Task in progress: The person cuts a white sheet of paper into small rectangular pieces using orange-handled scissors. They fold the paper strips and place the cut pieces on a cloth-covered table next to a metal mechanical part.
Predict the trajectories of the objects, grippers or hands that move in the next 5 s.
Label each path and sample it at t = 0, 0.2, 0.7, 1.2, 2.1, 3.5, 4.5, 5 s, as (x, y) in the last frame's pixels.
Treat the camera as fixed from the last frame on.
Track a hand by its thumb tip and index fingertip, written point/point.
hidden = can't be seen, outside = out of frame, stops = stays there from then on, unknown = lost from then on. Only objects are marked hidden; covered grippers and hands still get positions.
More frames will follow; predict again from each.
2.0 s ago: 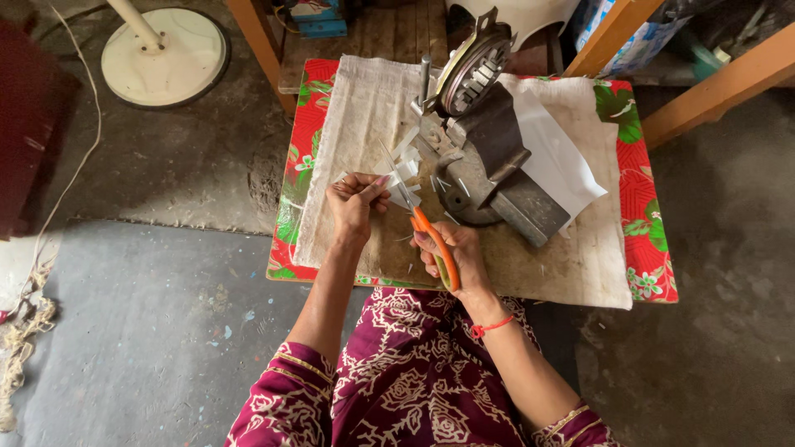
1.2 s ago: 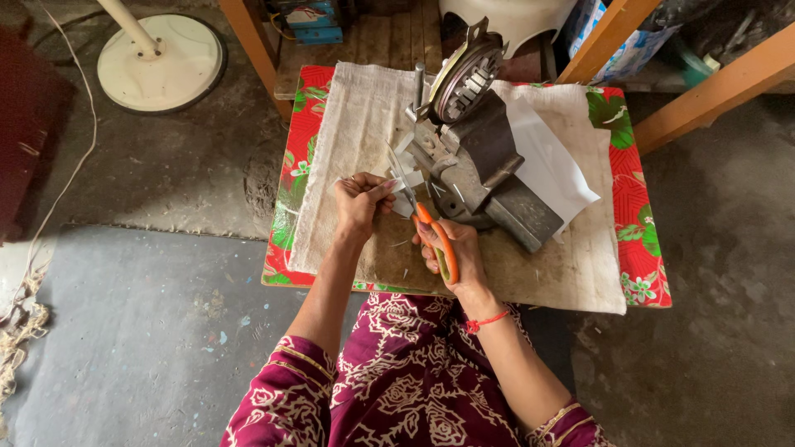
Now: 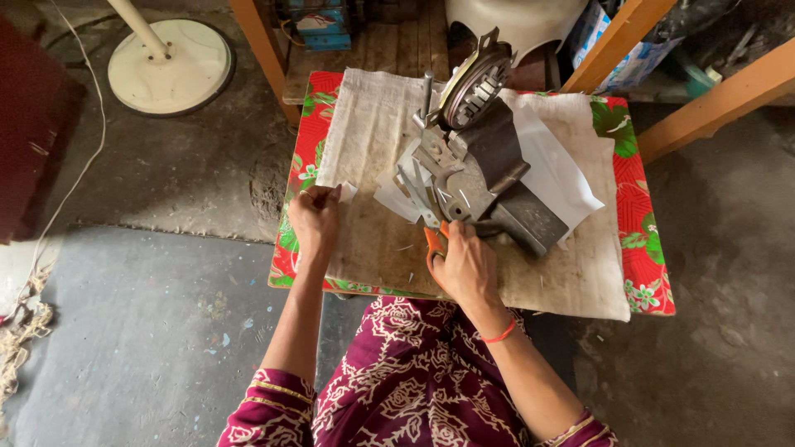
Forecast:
orange-handled scissors: (430, 231) (433, 239) (453, 261) stops
long white paper strip: (395, 201) (395, 201) (395, 201) (392, 202) (396, 192) (400, 195) (402, 190) (411, 194)
left hand: (336, 188)/(331, 190) (331, 186)/(324, 180) (347, 197)/(332, 188) (338, 189)/(330, 187) (340, 192)/(331, 178) (375, 192)/(374, 194) (373, 190)/(373, 188) (383, 200)/(381, 187)
right hand: (440, 252)/(451, 228) (439, 254)/(455, 227) (391, 210)/(405, 185) (387, 203)/(402, 200) (398, 192)/(410, 192) (400, 192)/(405, 186) (401, 203)/(407, 191) (409, 193)/(410, 190)

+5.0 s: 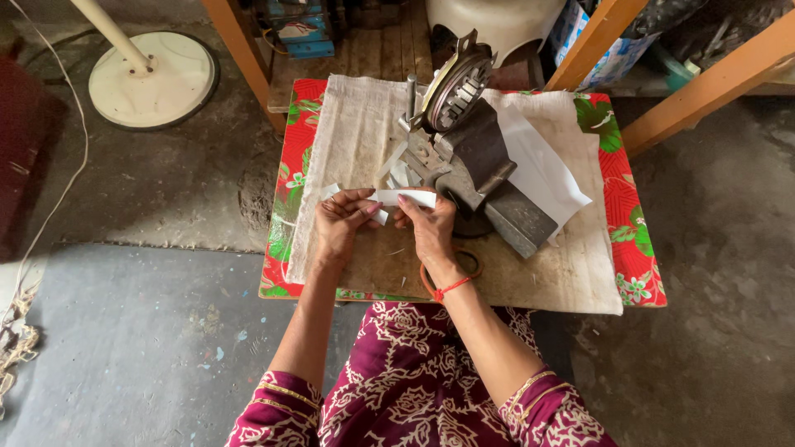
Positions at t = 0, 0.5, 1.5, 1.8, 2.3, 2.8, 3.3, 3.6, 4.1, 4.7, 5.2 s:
left hand: (373, 206)/(371, 193) (378, 210)/(376, 189) (375, 194)/(372, 199) (378, 193)/(375, 198) (377, 193)/(374, 199) (376, 200)/(378, 196) (380, 198)/(385, 201) stops
right hand: (399, 198)/(399, 195) (399, 199)/(400, 194) (398, 198)/(399, 193) (397, 200)/(398, 195) (394, 201)/(396, 192) (396, 200)/(397, 196) (395, 202)/(397, 196) (395, 202)/(396, 195) (392, 203)/(393, 194) (386, 214)/(387, 195) (387, 213)/(388, 200)

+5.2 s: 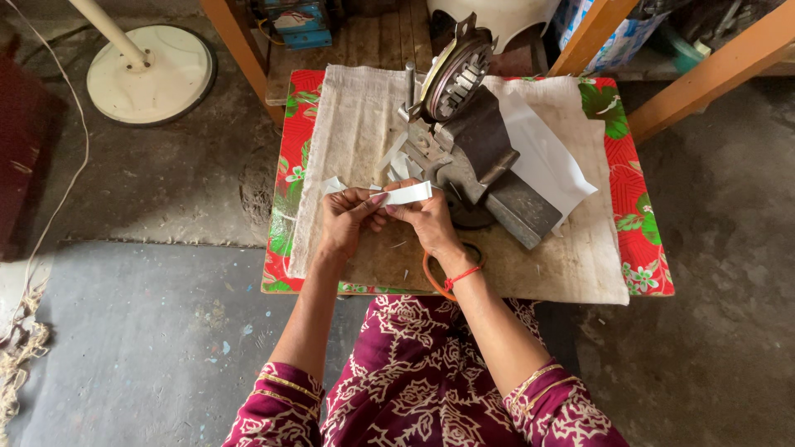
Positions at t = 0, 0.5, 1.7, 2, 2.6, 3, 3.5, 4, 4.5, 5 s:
orange-handled scissors: (442, 263) (423, 228) (434, 252) (416, 239) (414, 236) (416, 234) (414, 235) stops
long white paper strip: (405, 194) (392, 176) (386, 169) (388, 169) (388, 168) (391, 168) (390, 168) (391, 169) (393, 172) (393, 175)
left hand: (379, 196)/(381, 201) (367, 185)/(370, 188) (361, 184)/(363, 184) (361, 186)/(363, 186) (361, 186)/(364, 186) stops
right hand: (388, 208)/(388, 195) (423, 246)/(432, 224) (441, 263)/(427, 255) (445, 247)/(410, 238) (417, 238)/(405, 235) (417, 237)/(408, 232) (417, 238)/(407, 234) stops

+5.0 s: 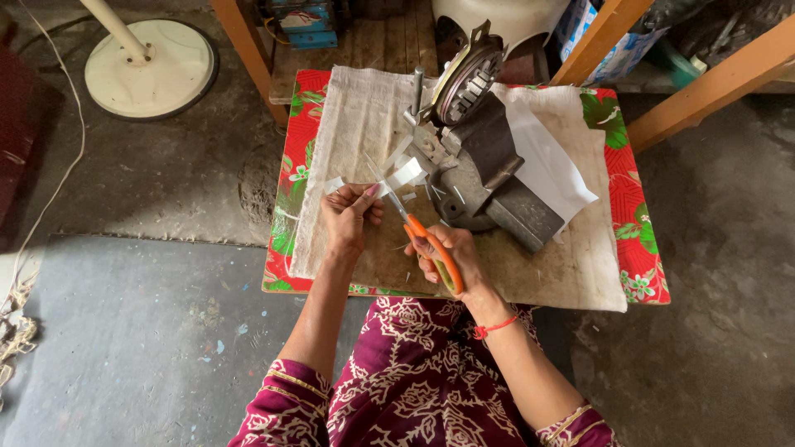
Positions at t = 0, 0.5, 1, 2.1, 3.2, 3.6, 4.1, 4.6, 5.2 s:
orange-handled scissors: (419, 233) (419, 231) (417, 226) (432, 234) (452, 243) stops
small folded white paper piece: hidden hidden hidden (304, 177) (328, 190) (352, 182) (444, 179) stops
left hand: (374, 187)/(375, 189) (376, 187)/(377, 191) (378, 189)/(379, 194) (309, 179)/(313, 174) (342, 187)/(335, 185) (359, 186)/(354, 183) (436, 187)/(433, 184) (438, 183)/(437, 176) (428, 164)/(433, 167)
right hand: (421, 236)/(412, 238) (419, 230)/(411, 234) (415, 227)/(408, 230) (435, 247)/(442, 221) (410, 235)/(413, 227) (410, 202)/(438, 150) (449, 202)/(460, 161) (458, 187)/(461, 170) (435, 195)/(453, 168)

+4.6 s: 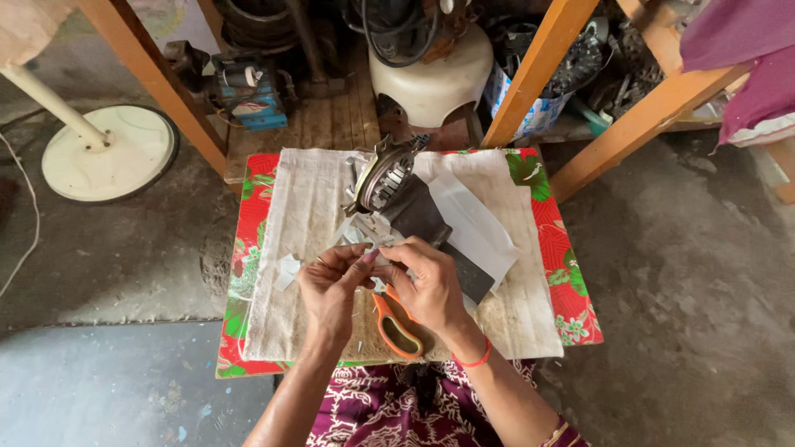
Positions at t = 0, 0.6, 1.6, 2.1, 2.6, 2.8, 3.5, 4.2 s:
small folded white paper piece: (376, 255) (371, 252) (392, 196) (391, 193) (391, 195) (393, 196) stops
left hand: (369, 256)/(368, 249) (357, 240)/(364, 241) (360, 273)/(359, 271) (366, 271)/(361, 274) stops
right hand: (384, 263)/(383, 248) (359, 274)/(374, 248) (399, 199)/(401, 198) (394, 198)/(398, 197) (391, 198)/(393, 195) (387, 209)/(396, 198) (401, 197)/(401, 200) (405, 200)/(412, 187)

